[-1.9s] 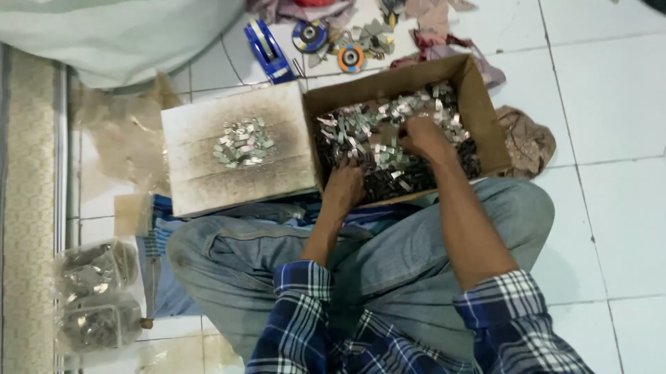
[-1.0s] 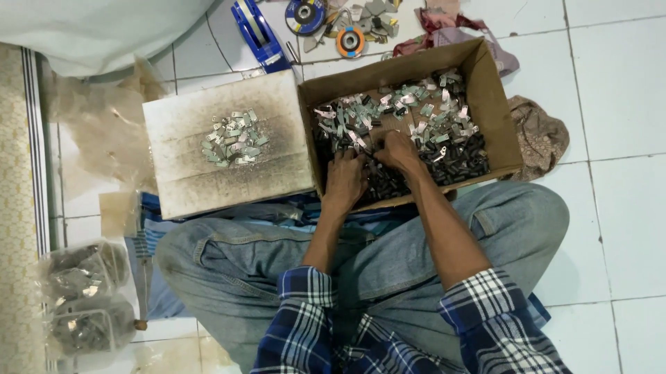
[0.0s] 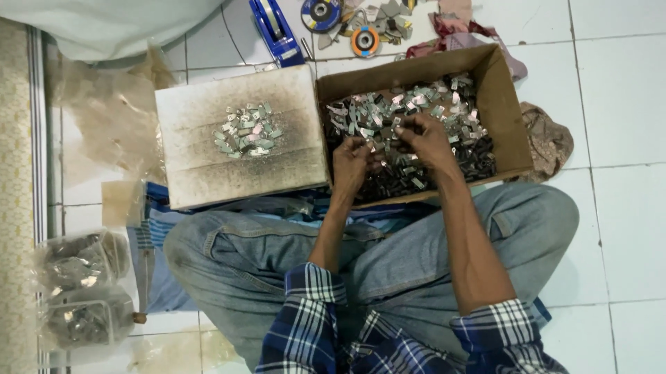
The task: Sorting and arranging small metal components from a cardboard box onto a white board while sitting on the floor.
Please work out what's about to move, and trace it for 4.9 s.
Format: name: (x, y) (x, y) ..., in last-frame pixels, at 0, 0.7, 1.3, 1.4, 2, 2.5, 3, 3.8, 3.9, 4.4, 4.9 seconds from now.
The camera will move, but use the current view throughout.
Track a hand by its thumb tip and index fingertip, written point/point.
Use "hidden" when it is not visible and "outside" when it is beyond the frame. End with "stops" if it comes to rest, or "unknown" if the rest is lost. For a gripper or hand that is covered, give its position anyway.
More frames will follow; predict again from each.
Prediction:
small bunch of silver metal clips: (371, 149) (379, 157) (386, 161) (386, 162) (380, 161) (377, 161) (387, 155) (383, 154) (384, 152) stops
left hand: (372, 144)/(369, 141) (378, 152)/(371, 147) (385, 159)/(384, 152) (385, 160)/(384, 152) (382, 161)/(381, 155) (380, 161)/(378, 156) (384, 152)/(378, 146) (377, 149)/(375, 145) stops
right hand: (396, 129)/(400, 125) (410, 156)/(408, 150) (409, 149)/(405, 140) (418, 143)/(413, 137) (427, 160)/(429, 162) (414, 158)/(418, 160) (391, 155)/(389, 150) (391, 149)/(391, 146) (392, 147)/(393, 143) (392, 148)/(394, 143) (381, 159)/(387, 140)

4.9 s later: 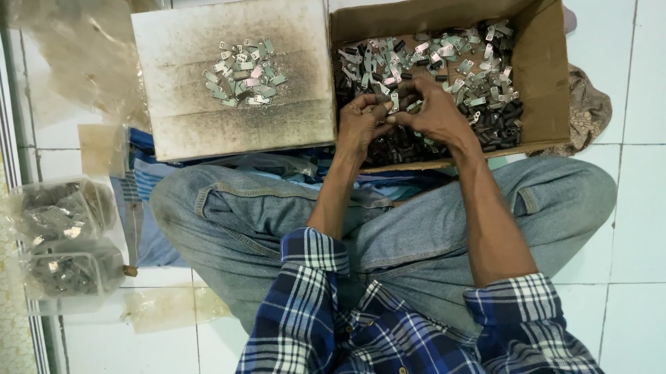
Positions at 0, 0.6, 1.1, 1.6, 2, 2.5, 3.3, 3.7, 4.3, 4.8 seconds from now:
left hand: (389, 104)/(383, 98) (389, 104)/(383, 100) (387, 102)/(380, 98) (394, 105)/(394, 99) (387, 106)/(381, 100) (393, 117)/(386, 109) (389, 115)/(382, 105) stops
right hand: (392, 118)/(400, 96) (399, 119)/(395, 98) (408, 118)/(406, 90) (400, 106)/(402, 90) (418, 125)/(427, 118) (424, 108)/(419, 86) (414, 132)/(412, 118) (424, 113)/(418, 102) (406, 110)/(413, 96) (408, 99)/(412, 89)

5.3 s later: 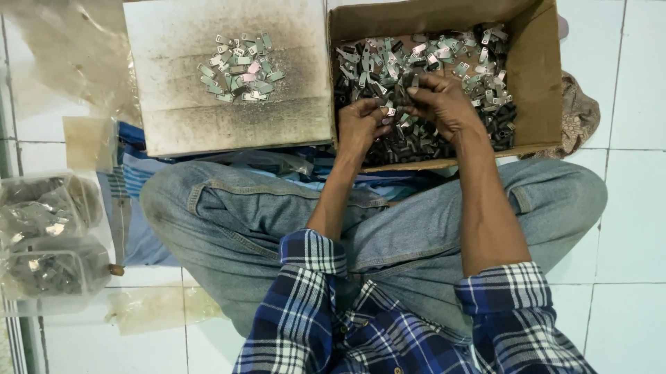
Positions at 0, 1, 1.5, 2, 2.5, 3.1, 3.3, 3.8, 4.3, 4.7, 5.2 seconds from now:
small bunch of silver metal clips: (388, 109) (390, 106) (391, 105) (391, 103) (386, 103) (397, 98) (395, 99) (392, 96) (347, 113) (191, 77) hidden
left hand: (384, 109)/(380, 101) (387, 101)/(386, 93) (388, 99)/(387, 91) (389, 96)/(389, 88) (380, 105)/(386, 93) (390, 102)/(390, 91) (388, 101)/(390, 90) (386, 99)/(386, 87) (344, 114)/(344, 97) (192, 88)/(183, 71) (184, 77)/(168, 46)
right hand: (408, 89)/(411, 82) (410, 92)/(414, 82) (403, 94)/(406, 88) (407, 90)/(409, 84) (412, 84)/(414, 81) (408, 87)/(411, 83) (408, 89)/(408, 85) (408, 90)/(409, 87) (416, 74)/(420, 67) (250, 96)/(244, 85) (238, 72)/(229, 50)

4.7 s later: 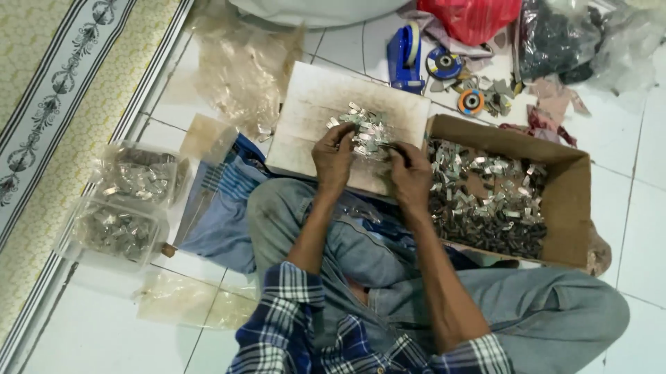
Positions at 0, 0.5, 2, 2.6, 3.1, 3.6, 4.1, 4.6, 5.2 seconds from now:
left hand: (351, 136)/(353, 124) (345, 128)/(345, 106) (352, 154)/(331, 131) (358, 169)/(334, 143) (424, 207)/(436, 192) (455, 197)/(446, 203) (446, 205)/(439, 216) (453, 203)/(446, 213) (465, 185)/(459, 184)
right hand: (391, 154)/(390, 146) (379, 137)/(382, 122) (367, 149)/(381, 125) (436, 187)/(436, 167) (447, 180)/(449, 176) (444, 197)/(443, 188) (435, 188)/(434, 179) (434, 187)/(434, 178) (465, 186)/(469, 179)

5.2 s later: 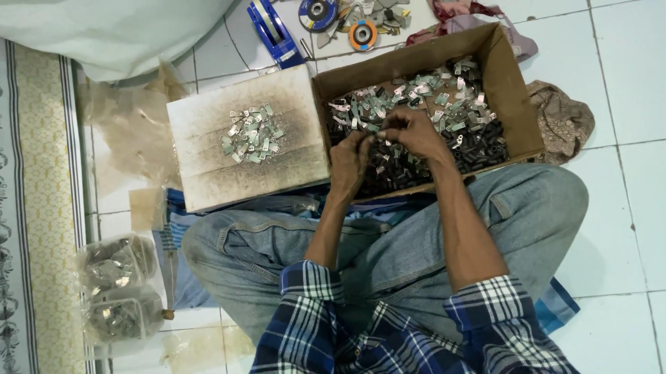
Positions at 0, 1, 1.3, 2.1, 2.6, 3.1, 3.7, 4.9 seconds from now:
small bunch of silver metal clips: (374, 134) (375, 133) (372, 139) (367, 150) (373, 140) stops
left hand: (373, 139)/(372, 138) (374, 140)/(376, 135) (369, 141)/(372, 137) (362, 149)/(367, 148) (365, 147)/(370, 144) (373, 143)/(376, 141) stops
right hand: (381, 136)/(383, 126) (378, 130)/(378, 121) (389, 121)/(385, 118) (392, 148)/(396, 138) (381, 142)/(379, 137) (381, 134)/(380, 132) (389, 139)/(392, 138) (383, 131)/(380, 126)

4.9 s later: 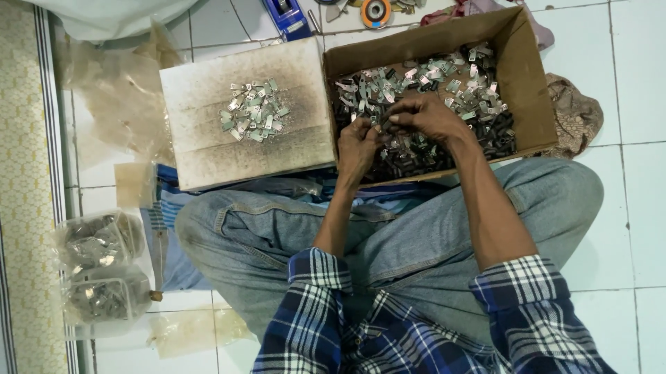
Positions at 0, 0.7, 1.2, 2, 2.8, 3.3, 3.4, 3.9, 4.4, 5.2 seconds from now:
left hand: (378, 128)/(380, 127) (381, 124)/(380, 119) (381, 124)/(377, 118) (380, 129)/(377, 124) (383, 132)/(383, 127) (384, 132)/(385, 127) (382, 130)/(385, 127) (382, 133)/(384, 128) (383, 133)/(385, 129) (390, 137)/(390, 133)
right hand: (393, 117)/(389, 112) (388, 115)/(386, 109) (388, 116)/(385, 111) (411, 125)/(412, 112) (422, 112)/(422, 103) (418, 118)/(421, 113) (417, 119)/(422, 115) (406, 122)/(410, 109) (407, 134)/(403, 120) (445, 114)/(450, 105)

